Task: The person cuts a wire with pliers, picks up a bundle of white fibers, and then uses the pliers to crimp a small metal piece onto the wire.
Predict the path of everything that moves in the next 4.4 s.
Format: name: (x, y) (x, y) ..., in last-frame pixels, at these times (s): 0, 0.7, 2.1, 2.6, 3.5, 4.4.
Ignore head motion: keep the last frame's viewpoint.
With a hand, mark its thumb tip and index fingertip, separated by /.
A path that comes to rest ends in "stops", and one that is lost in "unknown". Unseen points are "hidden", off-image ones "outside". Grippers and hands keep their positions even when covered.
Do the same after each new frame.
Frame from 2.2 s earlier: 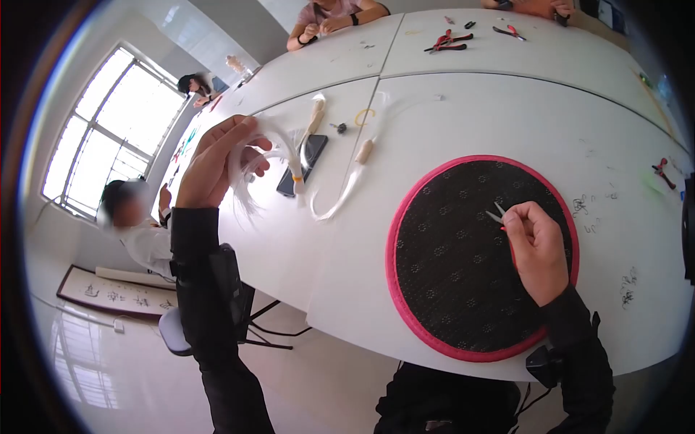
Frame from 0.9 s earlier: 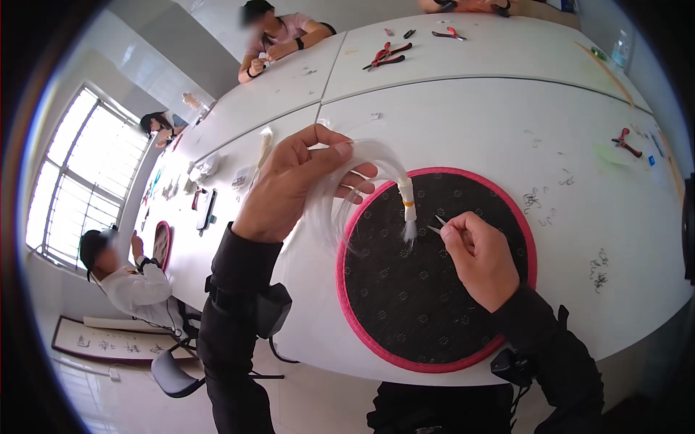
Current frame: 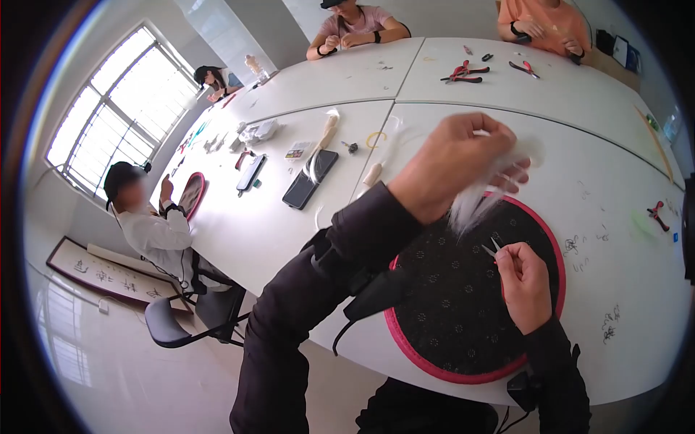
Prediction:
white fiber bundle with yellow band: (516, 168) (541, 183) (514, 71) stops
white fiber bundle with thin tan wrap: hidden hidden hidden (315, 130) (323, 123) (335, 124)
left hand: (512, 134)/(513, 149) (550, 120)/(549, 123) (315, 161)/(307, 162) (286, 134)/(291, 135) (319, 127)/(317, 132) (336, 135)/(329, 139)

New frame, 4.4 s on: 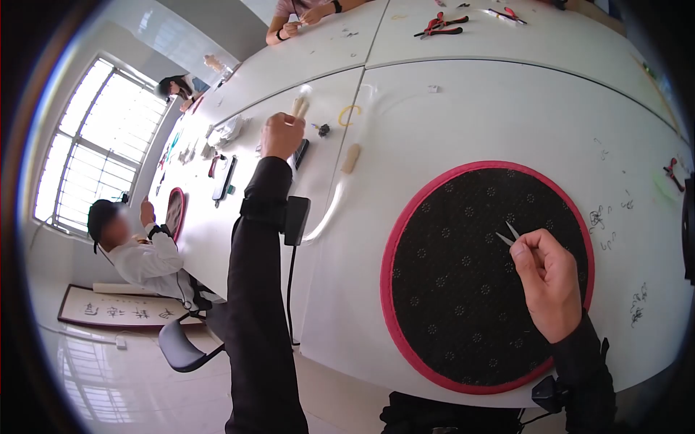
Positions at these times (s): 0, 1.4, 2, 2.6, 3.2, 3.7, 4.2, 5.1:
red-handled needle-nose pliers: (518, 244) (519, 250) (518, 250) (509, 235) (516, 245) (524, 251) (528, 261) (532, 271)
white fiber bundle with short thick tan wrap: (351, 158) (351, 158) (400, 153) stops
white fiber bundle with long tan wrap: (303, 111) (303, 111) (303, 111) (297, 115) (375, 104) (380, 111) stops
white fiber bundle with thin tan wrap: (296, 107) (334, 127) (328, 132) stops
left hand: (301, 120)/(295, 125) (332, 136)/(321, 137) (399, 136)/(385, 139) (284, 135)/(278, 138) (354, 112)/(354, 125) (315, 140)/(312, 132) (332, 166)/(339, 158) (474, 242)/(475, 226)

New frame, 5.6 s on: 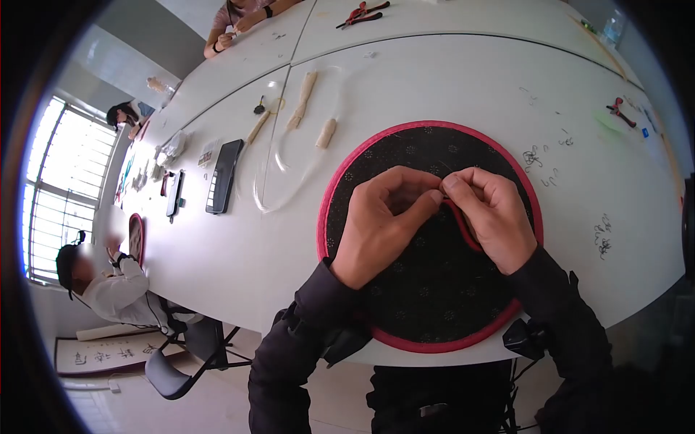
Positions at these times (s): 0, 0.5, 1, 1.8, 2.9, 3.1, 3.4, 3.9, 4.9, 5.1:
single thin clear line: (442, 191) (435, 193) (436, 191) (435, 189) (435, 188) (435, 189) (435, 189) (435, 192) (445, 207) (446, 209)
left hand: (439, 196)/(438, 187) (435, 195)/(438, 201) (434, 197)/(435, 201) (424, 185)/(429, 192) (424, 186)/(430, 192) (424, 185)/(430, 192) (425, 186)/(429, 192) (427, 189)/(431, 196) (443, 214)/(438, 216) (443, 217)/(439, 221)
right hand: (451, 179)/(447, 195) (444, 183)/(441, 192) (445, 183)/(441, 192) (447, 185)/(446, 207) (445, 189)/(444, 203) (447, 187)/(445, 201) (446, 187)/(446, 206) (442, 196)/(445, 214) (451, 204)/(455, 204) (450, 205)/(457, 210)

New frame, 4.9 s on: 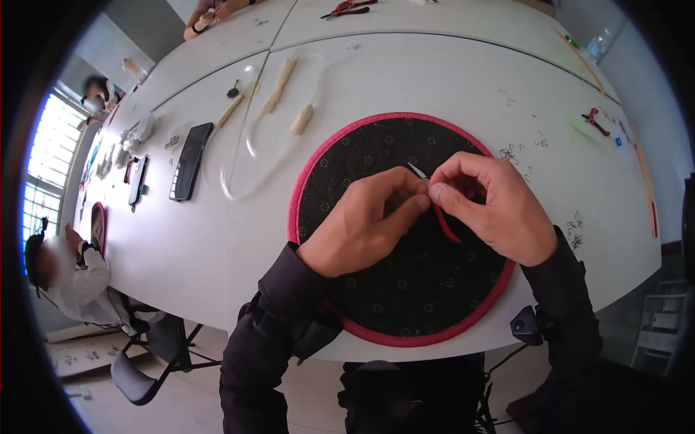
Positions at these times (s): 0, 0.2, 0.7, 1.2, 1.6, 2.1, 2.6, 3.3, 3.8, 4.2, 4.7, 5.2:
single thin clear line: (429, 194) (430, 196) (429, 196) (428, 185) (426, 181) (424, 182) (424, 181) (435, 188) (431, 186) (432, 189) (432, 186) (426, 181)
left hand: (428, 201)/(421, 204) (427, 204)/(421, 209) (427, 201)/(423, 207) (428, 191)/(426, 197) (423, 186)/(423, 193) (422, 184)/(421, 192) (420, 182)/(421, 190) (421, 193)/(429, 182) (419, 193)/(419, 183) (419, 196)/(420, 183) (419, 193)/(421, 179) (416, 183)/(415, 185)
right hand: (437, 190)/(439, 191) (436, 191)/(441, 198) (434, 192)/(437, 200) (434, 177)/(436, 186) (431, 174)/(433, 183) (430, 174)/(431, 183) (432, 176)/(430, 182) (443, 178)/(435, 197) (440, 180)/(433, 193) stops

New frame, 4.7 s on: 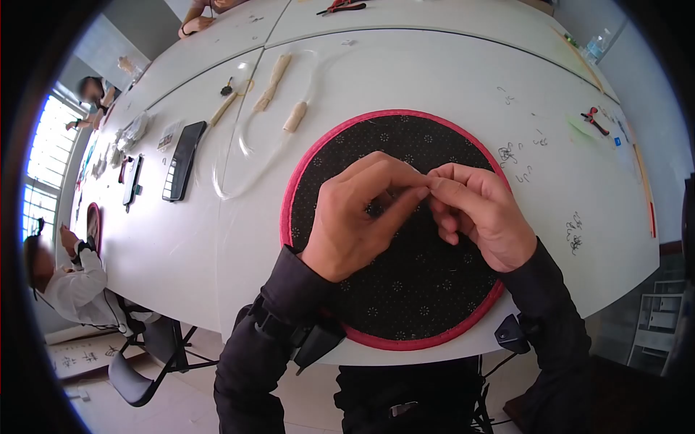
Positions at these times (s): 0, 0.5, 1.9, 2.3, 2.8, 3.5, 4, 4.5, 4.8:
single thin clear line: (429, 187) (423, 181) (425, 182) (422, 182) (423, 178) (423, 177) (421, 179) (419, 179) (401, 147)
left hand: (415, 194)/(418, 179) (412, 183)/(411, 185) (417, 183)/(421, 194) (414, 178)/(417, 189) (414, 172)/(419, 190) (415, 177)/(417, 189) (415, 177)/(419, 190) (412, 173)/(416, 185) (375, 145)/(391, 164)
right hand: (435, 178)/(424, 189) (433, 178)/(431, 186) (433, 181)/(433, 184) (433, 182)/(433, 181) (434, 177)/(433, 181) (436, 174)/(431, 176) (431, 178)/(430, 182) (425, 186)/(423, 182) (419, 234)/(418, 237)

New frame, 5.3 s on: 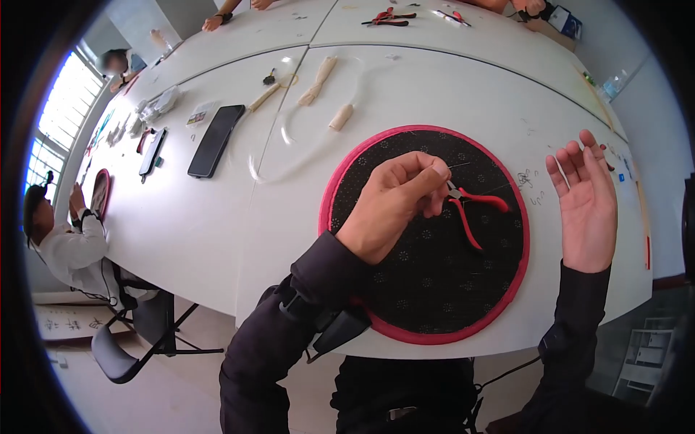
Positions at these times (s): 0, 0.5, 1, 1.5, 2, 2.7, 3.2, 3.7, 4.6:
single thin clear line: (454, 167) (467, 183) (464, 178) (471, 193) (474, 203) (456, 167) (450, 157) (462, 184) (468, 198)
left hand: (443, 168)/(446, 179) (457, 181)/(455, 186) (451, 171)/(453, 185) (462, 192)/(461, 189) (462, 208)/(464, 202) (447, 168)/(449, 172) (433, 158)/(446, 169) (457, 183)/(454, 185) (456, 202)/(455, 196)
right hand: (588, 151)/(575, 129) (519, 168)/(501, 172) (548, 161)/(524, 157) (510, 175)/(505, 186) (495, 195)/(484, 186) (530, 160)/(530, 139) (518, 166)/(493, 164) (525, 161)/(514, 168) (485, 192)/(482, 193)

